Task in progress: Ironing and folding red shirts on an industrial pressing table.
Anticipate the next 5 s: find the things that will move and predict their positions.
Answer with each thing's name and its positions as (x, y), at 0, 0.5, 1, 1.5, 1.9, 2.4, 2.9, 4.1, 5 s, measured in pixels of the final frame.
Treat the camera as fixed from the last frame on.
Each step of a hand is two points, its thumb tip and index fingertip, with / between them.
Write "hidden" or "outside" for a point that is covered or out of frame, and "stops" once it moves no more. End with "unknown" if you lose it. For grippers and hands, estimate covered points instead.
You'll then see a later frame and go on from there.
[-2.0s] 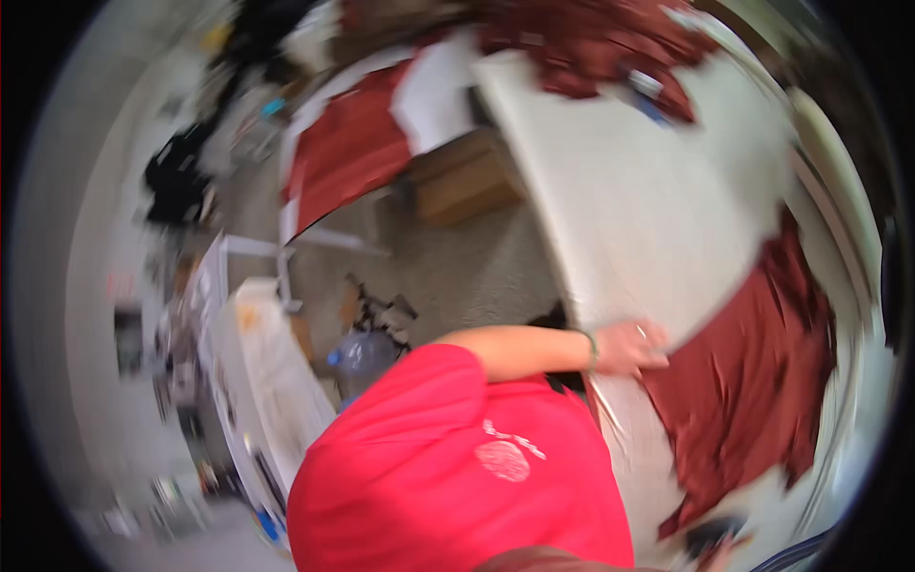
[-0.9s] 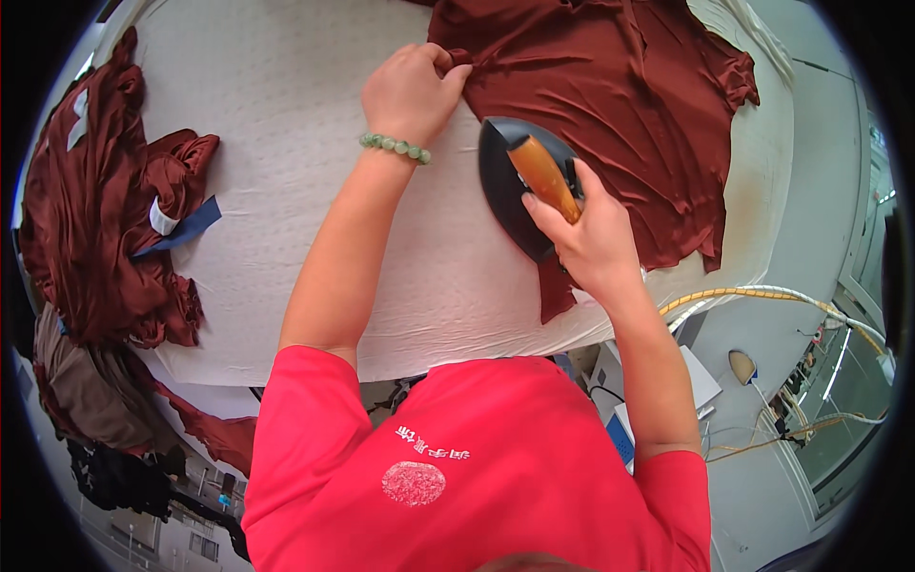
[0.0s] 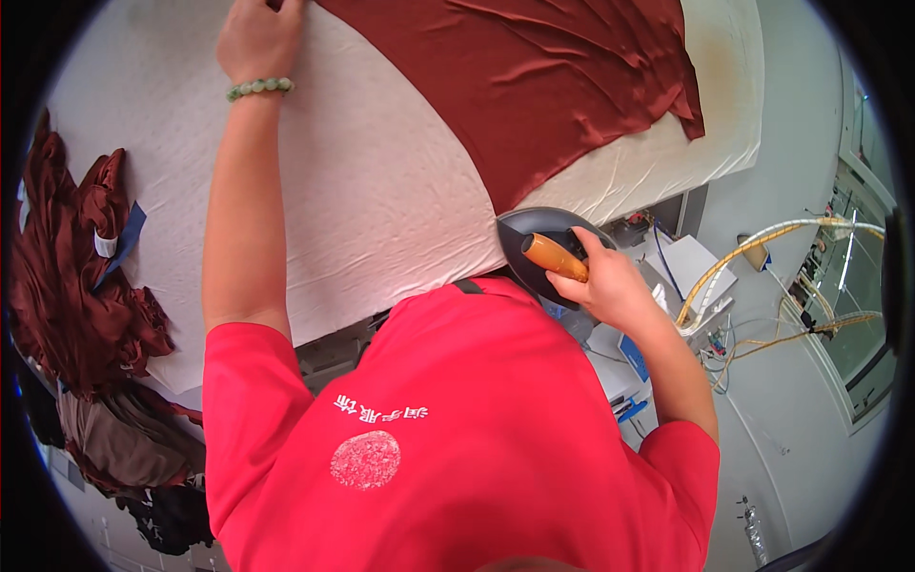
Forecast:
black steam iron with wooden handle: (553, 253) (525, 226) (671, 122) (737, 93) (740, 102) (740, 102) (740, 102) (683, 27) (494, 185)
dark red satin shirt: (536, 79) (549, 80) (558, 53) (566, 12) (596, 1) (586, 55) (558, 54) (570, 97) (540, 54)
left hand: outside (384, 163)/(374, 157) (491, 204)/(472, 204) (449, 182)/(448, 186) (391, 200)/(392, 196) (465, 228)/(445, 227) (476, 204)/(463, 214) (495, 252)/(494, 249) (497, 268)/(497, 265)
right hand: (558, 274)/(585, 227) (547, 261)/(565, 200) (694, 132)/(696, 119) (728, 88)/(742, 78) (702, 92)/(699, 91) (714, 127)/(719, 114) (623, 158)/(623, 153) (684, 5)/(704, 12) (531, 172)/(522, 159)

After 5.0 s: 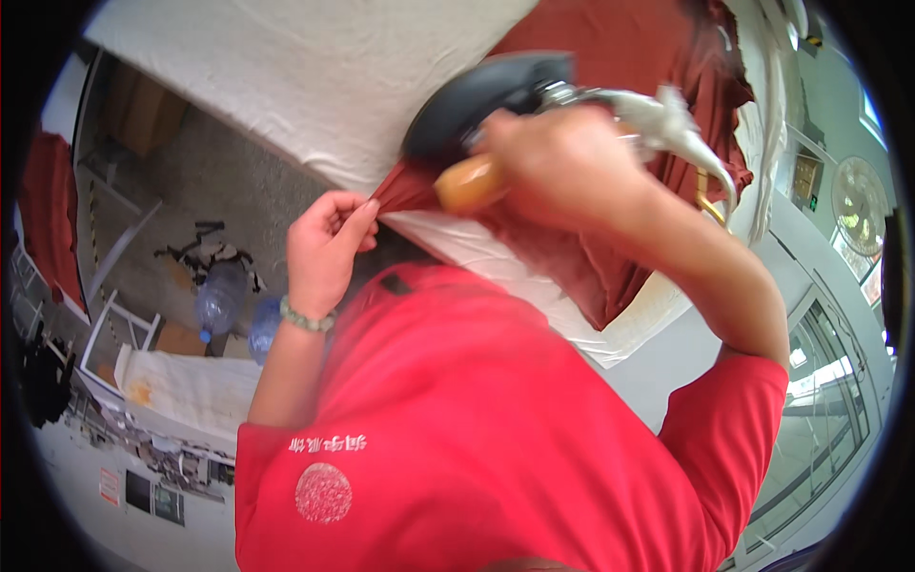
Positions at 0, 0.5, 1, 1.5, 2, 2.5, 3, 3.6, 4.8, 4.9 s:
black steam iron with wooden handle: (483, 122) outside (668, 70) (682, 254) (671, 287) (671, 287) (668, 281) (580, 147) (646, 307) hidden
dark red satin shirt: (622, 100) (574, 124) (584, 134) (591, 152) (590, 144) (569, 164) (563, 166) (559, 200) (551, 145) (562, 156)
left hand: (372, 207)/(372, 207) (410, 167)/(391, 156) (430, 140)/(420, 153) (383, 127)/(382, 137) (405, 93)/(376, 108) (314, 172)/(305, 178) (417, 78)/(388, 76) (403, 118)/(408, 130) outside (628, 15)/(615, 4)
right hand: (517, 150)/(525, 132) (628, 16)/(634, 14) (671, 71)/(679, 78) (692, 246)/(693, 257) (625, 288)/(640, 292) (602, 324)/(594, 326) (676, 287)/(695, 292) (617, 159)/(632, 150) (692, 179)/(718, 165) (694, 162)/(716, 149)

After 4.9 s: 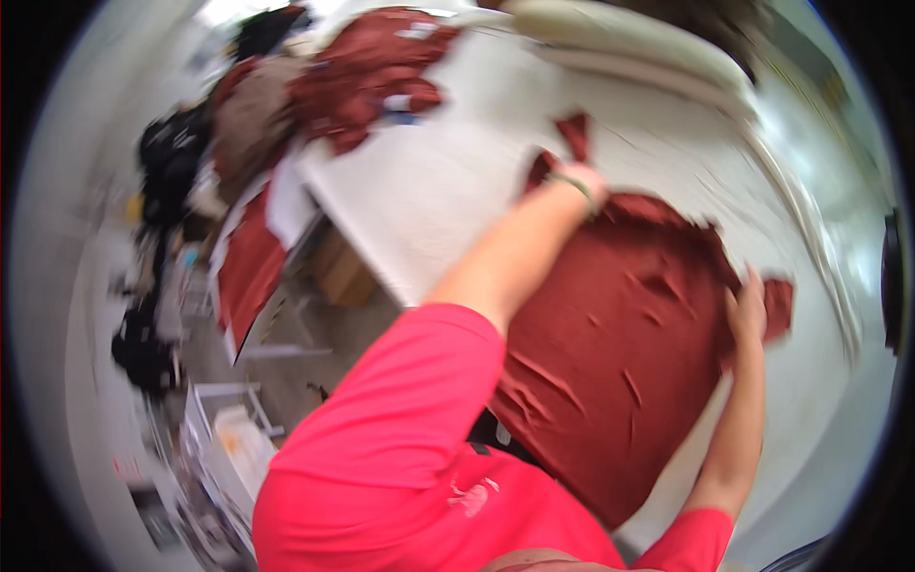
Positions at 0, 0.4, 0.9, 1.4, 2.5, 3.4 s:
dark red satin shirt: (615, 343) (520, 288) (199, 354) (222, 371) (197, 300) (246, 282)
left hand: (579, 194)/(577, 191) (325, 210)/(328, 200) (181, 399)/(171, 392) (203, 417)/(198, 413) (162, 322)/(158, 327) (224, 274)/(220, 270)
right hand: (724, 289)/(739, 262) (702, 162)/(692, 144) (189, 201)/(177, 200) (217, 279)/(208, 278) (218, 195)/(218, 189) (250, 226)/(243, 212)

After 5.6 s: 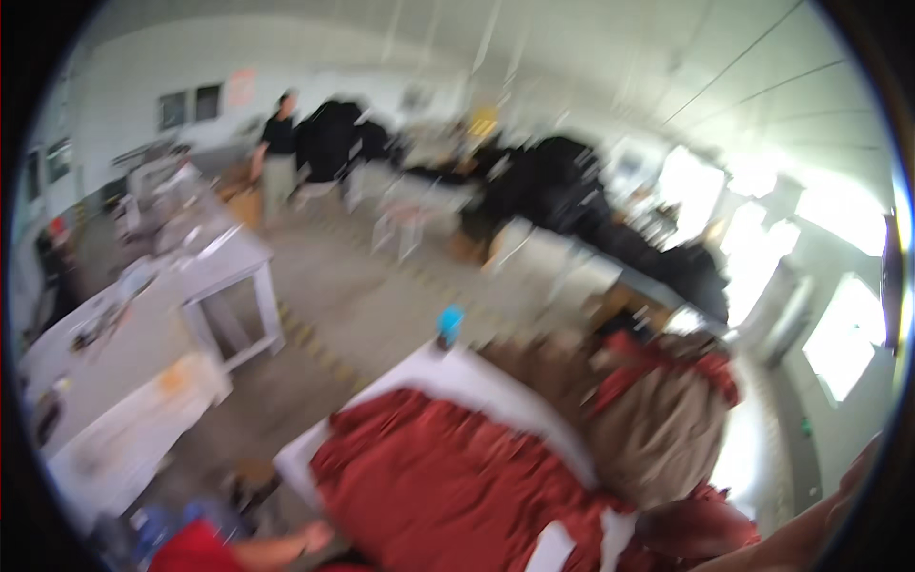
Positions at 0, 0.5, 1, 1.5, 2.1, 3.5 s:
dark red satin shirt: (443, 486) (443, 486) (427, 507) (455, 502) (441, 496) (441, 496)
left hand: (330, 532)/(330, 534) (334, 518)/(335, 520) (358, 510)/(358, 503) (456, 433)/(450, 429) (475, 504)/(476, 499) outside

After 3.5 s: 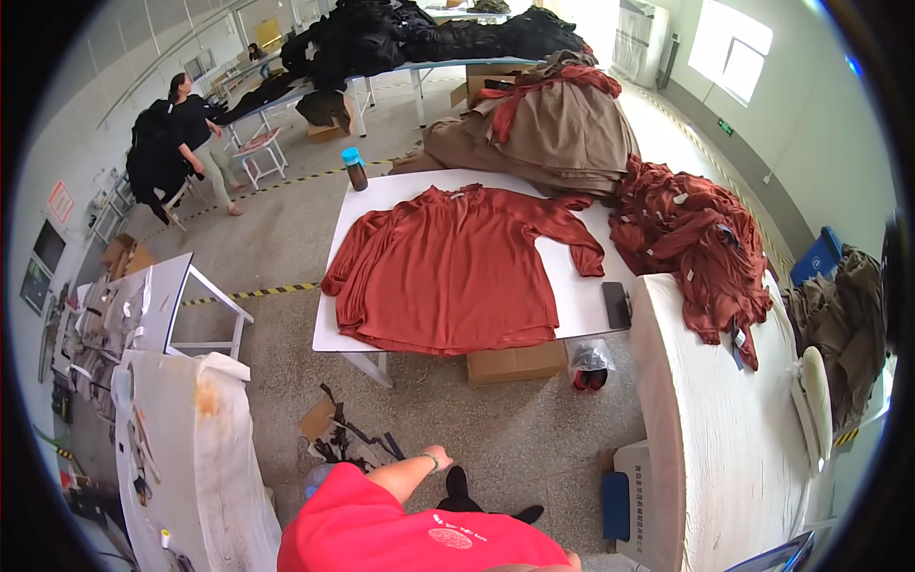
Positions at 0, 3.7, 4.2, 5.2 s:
left hand: (451, 460)/(441, 459) (549, 536)/(538, 533) (515, 493)/(510, 502) (585, 415)/(582, 418)
right hand: (548, 553)/(549, 551) (799, 513)/(798, 505) (700, 539)/(710, 531) (765, 308)/(766, 302)

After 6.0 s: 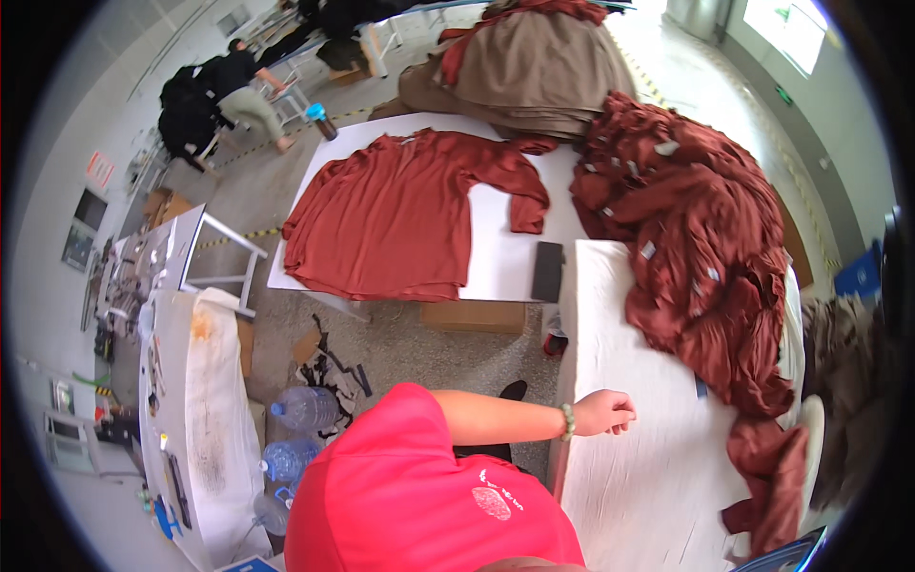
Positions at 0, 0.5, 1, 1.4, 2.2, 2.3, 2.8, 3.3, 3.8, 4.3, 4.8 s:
dark red satin shirt: (714, 424) (686, 512) (684, 514) (682, 511) (639, 496) (644, 503) (658, 519) outside outside outside hidden

